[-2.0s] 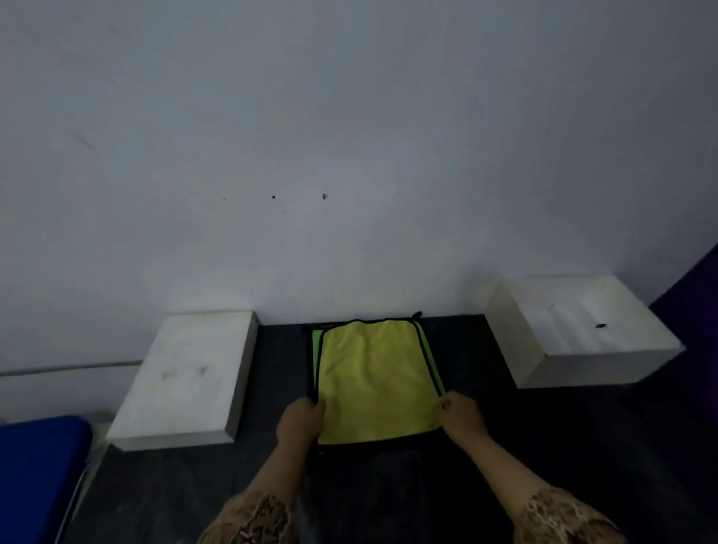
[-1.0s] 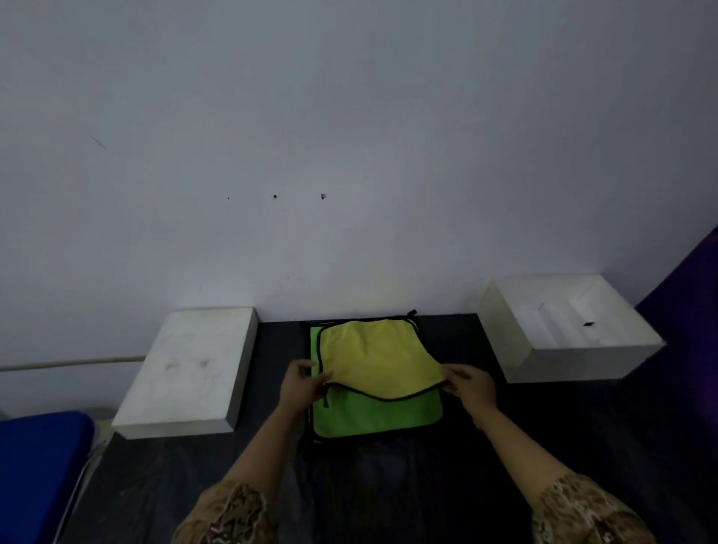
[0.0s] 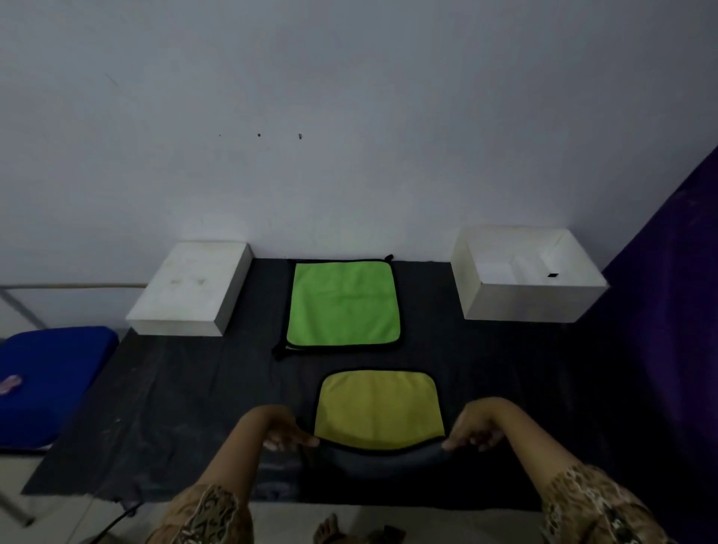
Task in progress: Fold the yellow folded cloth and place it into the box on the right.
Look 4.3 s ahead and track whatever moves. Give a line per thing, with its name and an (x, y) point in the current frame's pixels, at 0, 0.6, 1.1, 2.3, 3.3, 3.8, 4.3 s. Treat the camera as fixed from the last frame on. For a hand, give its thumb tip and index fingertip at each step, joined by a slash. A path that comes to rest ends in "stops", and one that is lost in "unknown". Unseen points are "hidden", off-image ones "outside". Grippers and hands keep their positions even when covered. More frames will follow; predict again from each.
yellow and gray cloth: (379, 421) (378, 404) (380, 405) (361, 400) (365, 393) (346, 388) (347, 400)
left hand: (318, 443)/(295, 448) (324, 378)/(319, 377) (327, 370)/(317, 360) (377, 357)/(384, 368) (353, 389)/(351, 402) (347, 374)/(339, 388) (333, 381)/(326, 390)
right hand: (444, 450)/(454, 445) (432, 379)/(432, 378) (432, 382)/(447, 381) (374, 401)/(367, 389) (384, 409)/(394, 404) (349, 429)/(347, 394) (346, 411)/(364, 398)

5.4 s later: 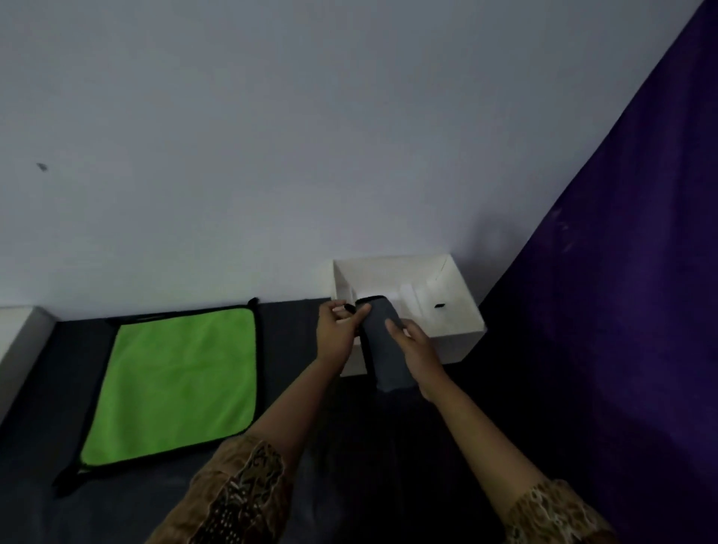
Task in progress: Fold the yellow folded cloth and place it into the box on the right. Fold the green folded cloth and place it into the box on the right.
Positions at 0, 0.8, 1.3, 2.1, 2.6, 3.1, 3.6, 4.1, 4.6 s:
yellow and gray cloth: (384, 344) (426, 309) stops
green and gray cloth: (177, 384) (177, 384) (177, 384) (177, 384) (188, 376) (169, 367) (166, 390) (243, 495) (254, 521)
left hand: (367, 307)/(347, 305) (414, 297)/(402, 295) (410, 293)/(398, 292) (141, 398)/(143, 401) (102, 445)/(87, 456) (81, 415)/(82, 411) (89, 440)/(79, 425) outside (169, 523)/(162, 519)
right hand: (387, 322)/(383, 326) (442, 313)/(428, 302) (435, 310)/(428, 301) (261, 400)/(258, 393) (240, 411)/(262, 401) (218, 385)/(233, 369) (259, 377)/(268, 382) (315, 539)/(340, 540) (330, 469)/(333, 478)

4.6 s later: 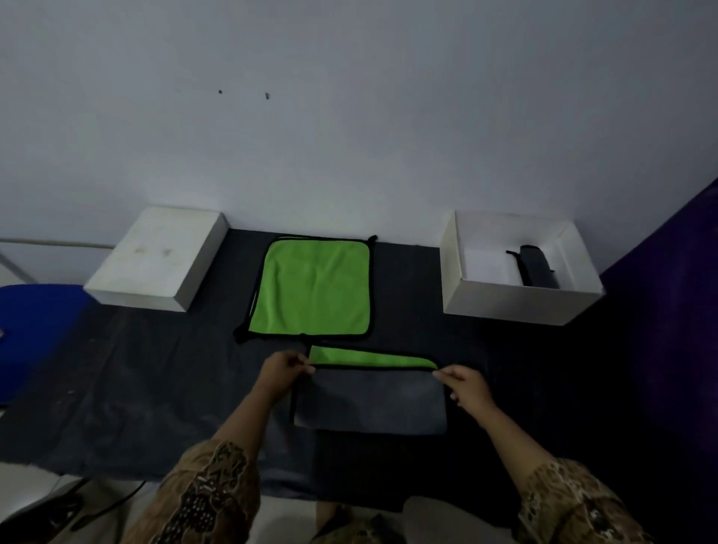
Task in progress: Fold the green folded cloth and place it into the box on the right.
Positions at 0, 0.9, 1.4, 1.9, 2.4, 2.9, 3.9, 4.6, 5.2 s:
green and gray cloth: (370, 395) (366, 388) (371, 386) (376, 395) (357, 388) (349, 388) (354, 380) (345, 387) (433, 286)
left hand: (313, 375)/(308, 371) (343, 382)/(335, 372) (354, 377)/(351, 387) (388, 364)/(394, 387) (339, 374)/(339, 370) (322, 373)/(314, 364) (365, 361)/(351, 374) (335, 371)/(326, 375) (425, 258)/(426, 279)
right hand: (435, 375)/(437, 382) (385, 400)/(396, 372) (427, 400)/(451, 394) (416, 393)/(421, 380) (386, 401)/(390, 399) (361, 409)/(387, 401) (348, 411)/(360, 384) (349, 407)/(356, 394) (433, 302)/(434, 289)

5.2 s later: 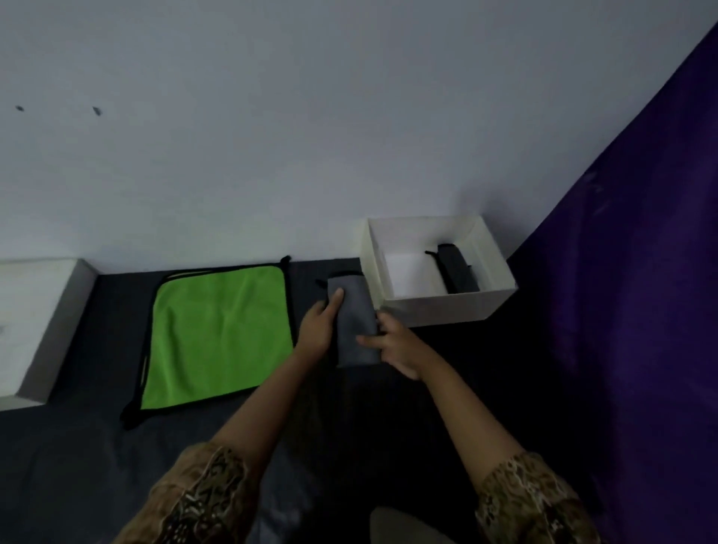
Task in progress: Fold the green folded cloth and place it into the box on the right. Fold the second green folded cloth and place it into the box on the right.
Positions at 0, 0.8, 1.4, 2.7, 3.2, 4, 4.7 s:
green and gray cloth: (353, 320) (424, 271) (425, 280) (417, 275) stops
green and gray cloth: (219, 334) (219, 334) (219, 334) (222, 332) (216, 328) (216, 332) (274, 461)
left hand: (340, 290)/(345, 310) (418, 257)/(410, 263) (413, 268)/(402, 262) (156, 392)/(136, 401) (136, 373)/(132, 382) (147, 385)/(135, 382) (202, 535)/(184, 542)
right hand: (356, 339)/(356, 320) (459, 273)/(451, 263) (459, 267)/(451, 256) (285, 364)/(299, 357) (287, 355)/(290, 348) (300, 328)/(308, 336) (353, 473)/(368, 469)

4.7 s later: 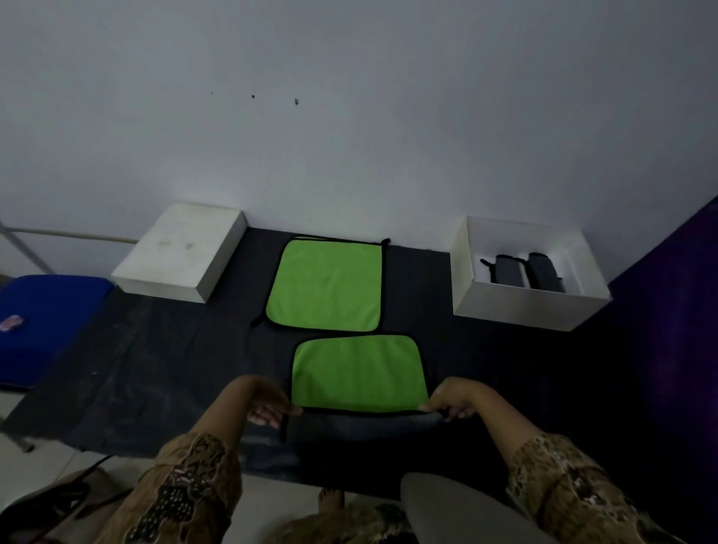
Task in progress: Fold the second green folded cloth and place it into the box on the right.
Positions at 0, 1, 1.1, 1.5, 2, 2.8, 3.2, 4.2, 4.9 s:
green and gray cloth: (359, 381) (357, 366) (355, 363) (354, 365) (355, 368) (331, 366) (327, 366) (333, 360) (330, 373)
left hand: (299, 415)/(287, 415) (299, 339)/(288, 334) (303, 332)/(292, 330) (333, 367)/(327, 347) (357, 363)/(357, 376) (308, 363)/(304, 364) (300, 367)/(292, 360) (335, 338)/(322, 350) (323, 354)/(305, 352)
right hand: (420, 413)/(434, 415) (415, 337)/(417, 334) (408, 338)/(417, 326) (381, 375)/(389, 346) (409, 379)/(426, 366) (351, 374)/(362, 367) (338, 386)/(360, 370) (330, 397)/(333, 366) (334, 397)/(340, 377)

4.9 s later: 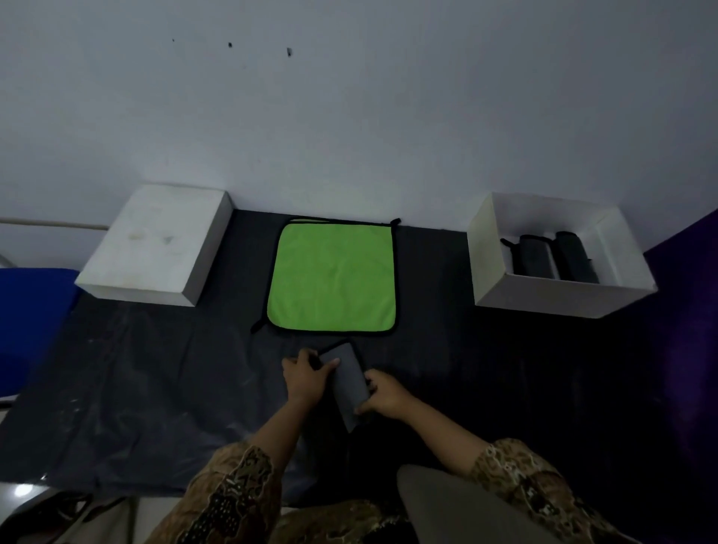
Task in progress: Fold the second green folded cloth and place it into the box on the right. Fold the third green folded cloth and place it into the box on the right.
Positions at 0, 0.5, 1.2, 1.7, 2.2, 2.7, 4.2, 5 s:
green and gray cloth: (347, 385) (410, 351) (567, 258) (527, 250) (516, 258) (518, 256) (513, 253) (513, 253)
left hand: (337, 362)/(315, 359) (399, 321)/(387, 340) (542, 230)/(540, 251) (507, 236)/(488, 234) (506, 234)/(489, 237) (500, 239)/(486, 243) (273, 301)/(253, 299) (269, 309)/(270, 302)
right hand: (354, 413)/(358, 387) (413, 378)/(412, 355) (570, 242)/(559, 241) (533, 233)/(531, 239) (513, 247)/(525, 233) (522, 259)/(524, 261) (380, 290)/(379, 287) (396, 291)/(394, 291)

